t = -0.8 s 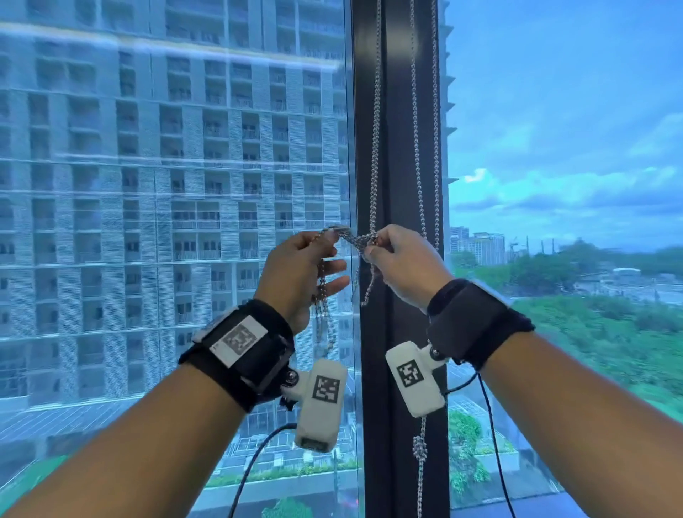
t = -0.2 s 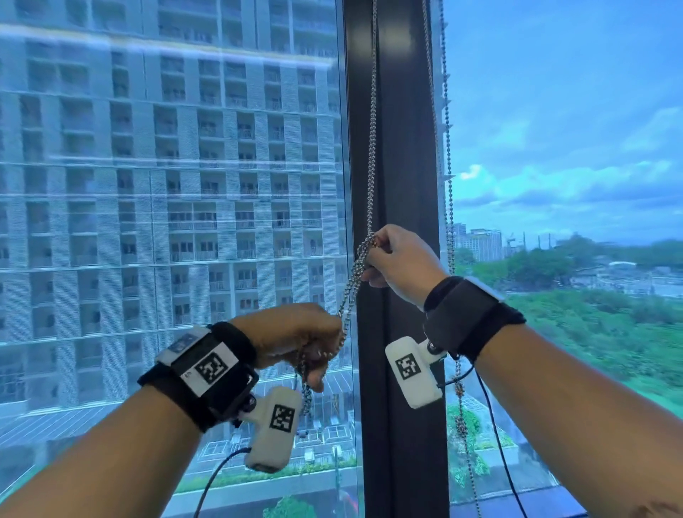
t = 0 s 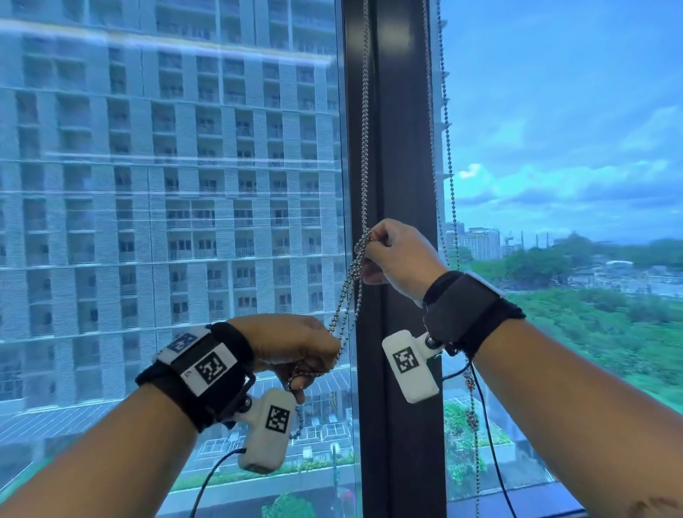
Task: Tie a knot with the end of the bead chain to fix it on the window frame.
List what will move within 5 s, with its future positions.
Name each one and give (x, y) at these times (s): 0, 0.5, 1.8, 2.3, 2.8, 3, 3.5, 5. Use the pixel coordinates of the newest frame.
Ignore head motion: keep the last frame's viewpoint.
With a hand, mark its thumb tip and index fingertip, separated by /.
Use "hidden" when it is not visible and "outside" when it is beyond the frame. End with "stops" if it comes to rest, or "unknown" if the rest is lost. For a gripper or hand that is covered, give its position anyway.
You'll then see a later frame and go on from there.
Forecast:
silver bead chain: (361, 254) (370, 267) (328, 173) (319, 148) (299, 106) (275, 132) (337, 141) (339, 165)
left hand: (335, 360)/(313, 362) (296, 394)/(275, 416) (306, 176)/(291, 171) (310, 177)/(323, 163) (254, 114)/(269, 99) (263, 170)/(271, 163) (351, 153)/(351, 167) (329, 191)/(299, 197)
right hand: (369, 245)/(370, 249) (391, 244)/(387, 240) (358, 176)/(362, 189) (333, 137)/(342, 140) (334, 100)/(323, 109) (323, 94)/(313, 101) (341, 159)/(338, 153) (356, 187)/(360, 198)

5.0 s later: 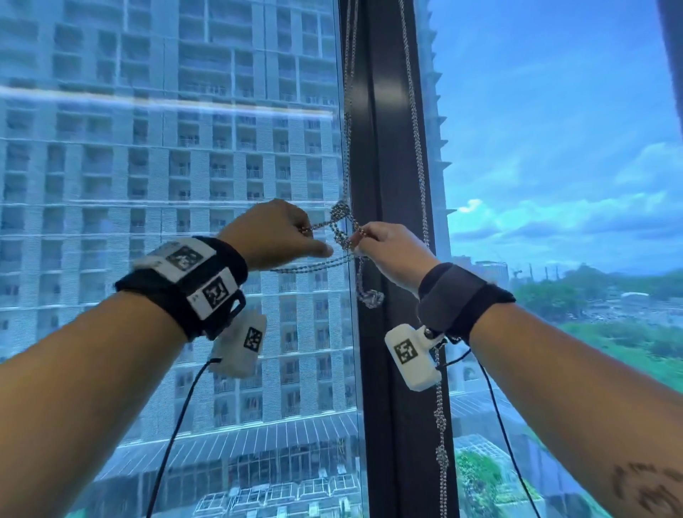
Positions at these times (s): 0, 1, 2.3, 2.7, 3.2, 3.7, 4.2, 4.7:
silver bead chain: (341, 222) (372, 273) (376, 212) (313, 148) (307, 146) (327, 145) (326, 140) (344, 175)
left hand: (332, 247)/(305, 253) (320, 342)/(292, 376) (366, 249)/(381, 206) (285, 170)/(295, 150) (308, 156)/(299, 169) (338, 160)/(330, 168) (337, 163)/(333, 179) (349, 190)/(340, 202)
right hand: (357, 241)/(362, 250) (374, 253)/(366, 266) (379, 216)/(382, 232) (323, 135)/(323, 146) (327, 122)/(323, 133) (333, 142)/(334, 148) (336, 152)/(333, 141) (356, 152)/(342, 154)

